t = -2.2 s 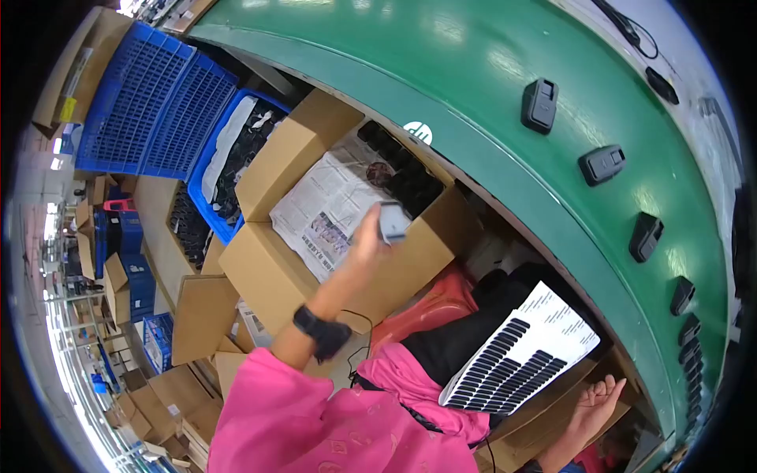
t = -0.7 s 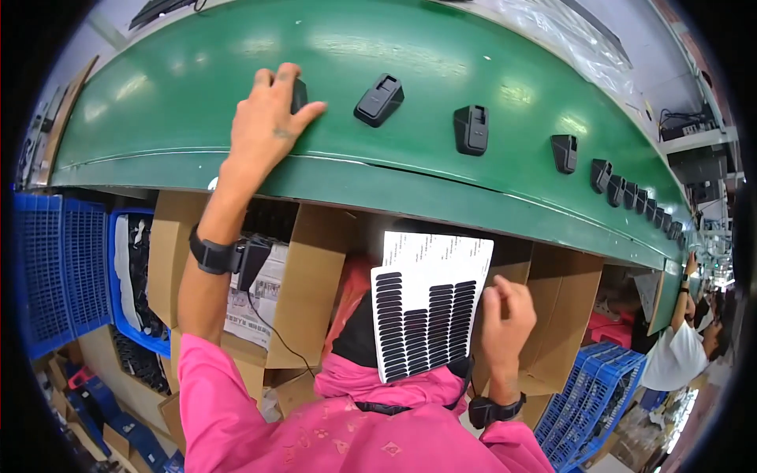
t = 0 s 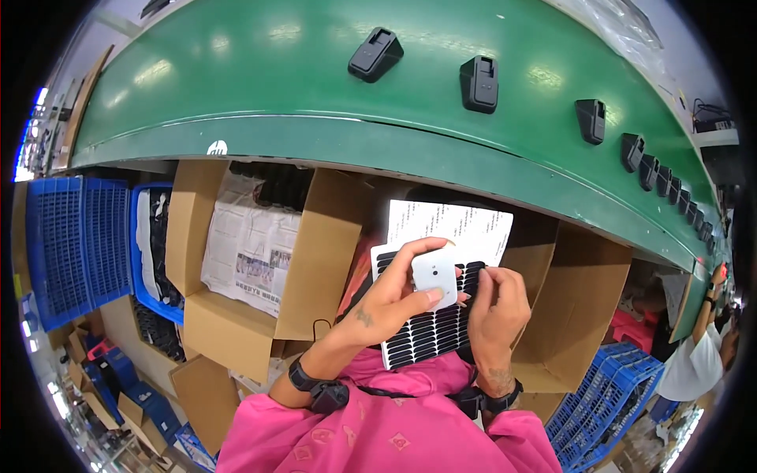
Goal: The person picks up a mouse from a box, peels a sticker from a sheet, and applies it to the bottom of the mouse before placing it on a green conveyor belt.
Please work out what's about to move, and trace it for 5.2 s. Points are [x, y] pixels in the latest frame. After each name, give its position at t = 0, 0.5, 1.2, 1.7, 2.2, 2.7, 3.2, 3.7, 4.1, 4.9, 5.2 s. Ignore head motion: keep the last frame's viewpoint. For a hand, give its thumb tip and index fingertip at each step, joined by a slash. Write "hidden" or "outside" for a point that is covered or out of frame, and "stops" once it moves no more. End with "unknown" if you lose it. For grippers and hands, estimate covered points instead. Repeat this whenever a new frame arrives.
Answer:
black mouse-like device with grey base: [434, 277] [463, 313] [465, 322] [464, 323] [461, 323] [461, 322] [451, 307] [408, 335] [382, 305] [375, 281] [374, 283]
black oblong sticker: [475, 266] [484, 323] [472, 320] [471, 322] [468, 320] [467, 321] [449, 288] [415, 315] [382, 340] hidden hidden
left hand: [441, 295]/[443, 242] [467, 336]/[477, 283] [468, 340]/[479, 286] [467, 340]/[477, 287] [465, 343]/[474, 290] [461, 343]/[470, 290] [456, 316]/[458, 270] [422, 340]/[426, 301] [283, 286]/[392, 254] [387, 283]/[398, 263] [387, 287]/[397, 262]
right hand: [488, 276]/[494, 274] [497, 327]/[504, 320] [493, 326]/[498, 325] [491, 327]/[496, 326] [485, 325]/[491, 322] [480, 321]/[493, 321] [468, 326]/[462, 316] [446, 323]/[447, 317] [413, 268]/[415, 242] [414, 263]/[417, 244] [418, 259]/[426, 248]

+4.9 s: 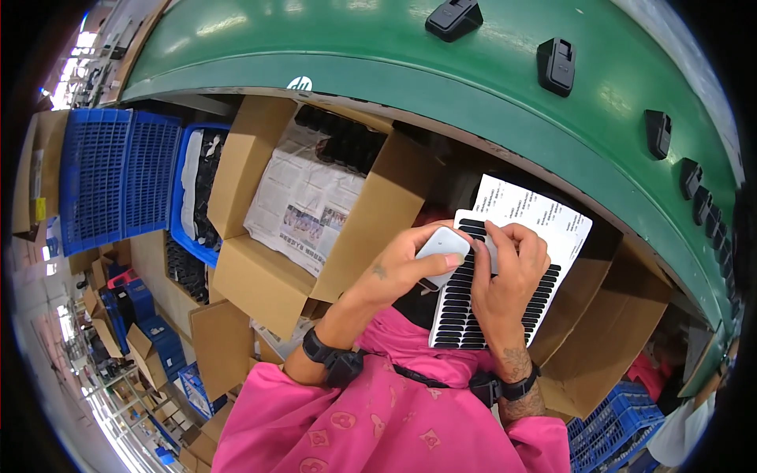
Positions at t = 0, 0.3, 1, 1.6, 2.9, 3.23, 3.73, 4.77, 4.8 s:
black mouse-like device with grey base: [441, 255] [440, 257] [434, 261] [515, 320] [515, 317] [514, 318] [510, 320] [495, 308] [495, 306]
black oblong sticker: [472, 231] [474, 228] [504, 269] [534, 323] [533, 319] [532, 318] [525, 316] [506, 290] [506, 289]
left hand: [457, 259]/[469, 241] [457, 263]/[469, 240] [454, 266]/[447, 244] [516, 341]/[526, 296] [520, 337]/[525, 292] [520, 337]/[525, 292] [515, 337]/[520, 293] [507, 314]/[512, 286] [507, 312]/[514, 285]
right hand: [485, 245]/[492, 226] [490, 242]/[502, 232] [521, 278]/[523, 281] [554, 327]/[556, 328] [556, 325]/[554, 329] [554, 325]/[553, 327] [544, 323]/[550, 318] [544, 305]/[557, 312] [546, 304]/[558, 311]

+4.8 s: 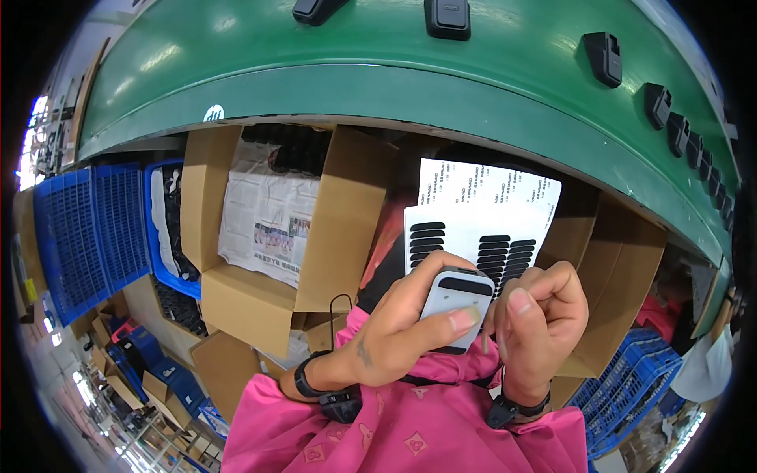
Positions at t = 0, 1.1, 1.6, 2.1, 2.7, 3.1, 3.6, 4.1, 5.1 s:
black mouse-like device with grey base: [457, 306] [452, 292] [455, 302] [454, 302] [453, 302] [448, 309] [429, 287] [277, 181] hidden
black oblong sticker: [465, 285] [465, 293] [467, 298] [467, 301] [466, 295] [458, 285] [432, 261] hidden hidden
left hand: [468, 313]/[476, 277] [455, 311]/[452, 253] [447, 315]/[457, 263] unknown
right hand: [515, 294]/[532, 298] [476, 299]/[490, 296] [481, 300]/[497, 298] [483, 303]/[496, 300] [495, 295]/[503, 294] [502, 273]/[490, 279] [469, 260]/[468, 265] [397, 111]/[401, 98] [412, 112]/[424, 111]

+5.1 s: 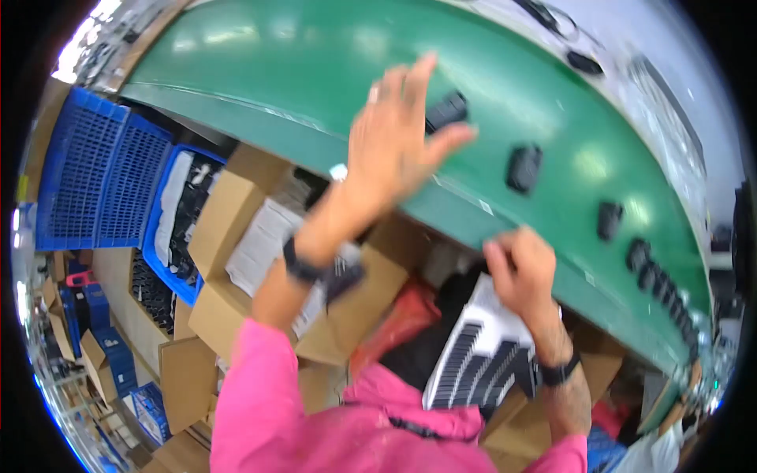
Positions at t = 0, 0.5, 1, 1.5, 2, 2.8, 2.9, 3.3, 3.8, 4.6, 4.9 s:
black mouse-like device with grey base: [446, 112] [472, 268] [483, 349] [511, 382] [517, 387] [516, 387] [516, 387] [515, 388] [515, 387] [498, 378] [451, 413]
black oblong sticker: hidden hidden [503, 343] [527, 381] [526, 388] [526, 387] [525, 386] [525, 386] [522, 386] [503, 368] [484, 374]
left hand: [453, 138]/[422, 84] [463, 248]/[479, 221] [487, 360]/[494, 326] [513, 390]/[521, 355] [517, 400]/[525, 363] unknown
right hand: [497, 248]/[507, 252] [515, 353]/[527, 346] [510, 352]/[515, 351] [542, 387]/[538, 385] [543, 394]/[541, 390] [544, 389]/[540, 388] [546, 386]/[541, 388] [541, 391]/[539, 389] [535, 387]/[536, 386] [495, 399]/[497, 392] [468, 422]/[476, 409]

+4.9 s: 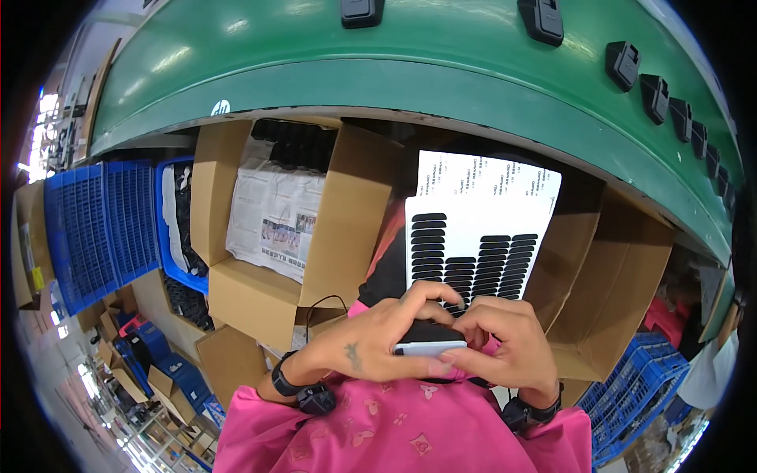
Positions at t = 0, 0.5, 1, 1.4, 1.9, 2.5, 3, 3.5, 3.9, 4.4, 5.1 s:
black mouse-like device with grey base: [429, 341] [407, 259] [388, 241] [405, 247] [405, 249] [433, 288] [493, 302] [494, 299] [492, 297] stops
black oblong sticker: [444, 278] [393, 295] [387, 278] [394, 278] hidden hidden hidden hidden hidden hidden hidden
black oblong sticker: hidden hidden hidden [431, 219] [430, 219] [503, 280] [506, 306] [504, 301] [502, 299] stops
left hand: [438, 363]/[452, 293] [313, 247]/[418, 215] [379, 253]/[397, 202] [394, 255]/[413, 209] [399, 267]/[413, 218] [448, 317]/[441, 234] [487, 331]/[499, 269] [495, 325]/[498, 265] [492, 323]/[495, 263] [486, 321]/[494, 263] [486, 319]/[491, 259]
right hand: [454, 352]/[465, 332] [452, 240]/[453, 205] [454, 232]/[454, 205] [451, 229]/[454, 217] [445, 225]/[452, 219] [518, 293]/[529, 292] [526, 317]/[536, 308] [525, 312]/[535, 305] [524, 311]/[530, 303] [523, 308]/[530, 301] [520, 306]/[529, 299]

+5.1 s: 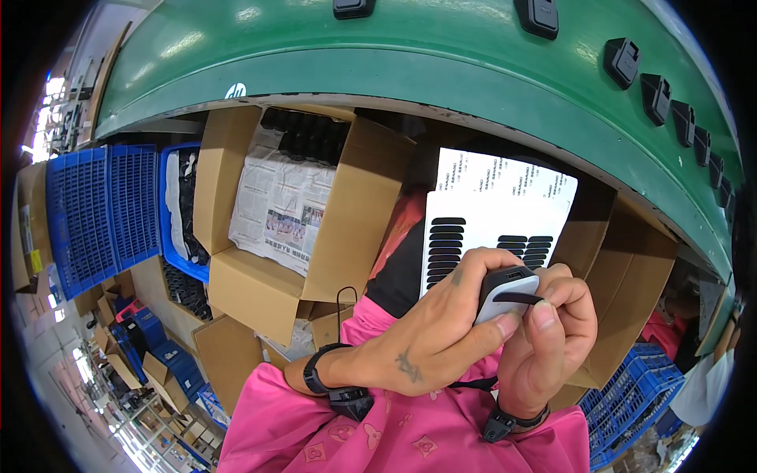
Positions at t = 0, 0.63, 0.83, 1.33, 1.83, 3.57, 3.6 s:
black mouse-like device with grey base: [506, 296] [504, 298] [503, 298] [504, 295] [486, 285] hidden hidden
black oblong sticker: [518, 298] [514, 297] [514, 297] [513, 291] [494, 259] hidden hidden
left hand: [501, 321]/[509, 262] [499, 323]/[508, 264] [499, 324]/[508, 264] [502, 318]/[509, 259] [493, 287]/[498, 250] [296, 151]/[287, 145] [303, 151]/[288, 143]
right hand: [538, 310]/[546, 304] [539, 308]/[541, 302] [537, 303]/[540, 300] [529, 295]/[542, 289] [537, 269]/[549, 273] [371, 122]/[380, 100] [369, 120]/[379, 100]

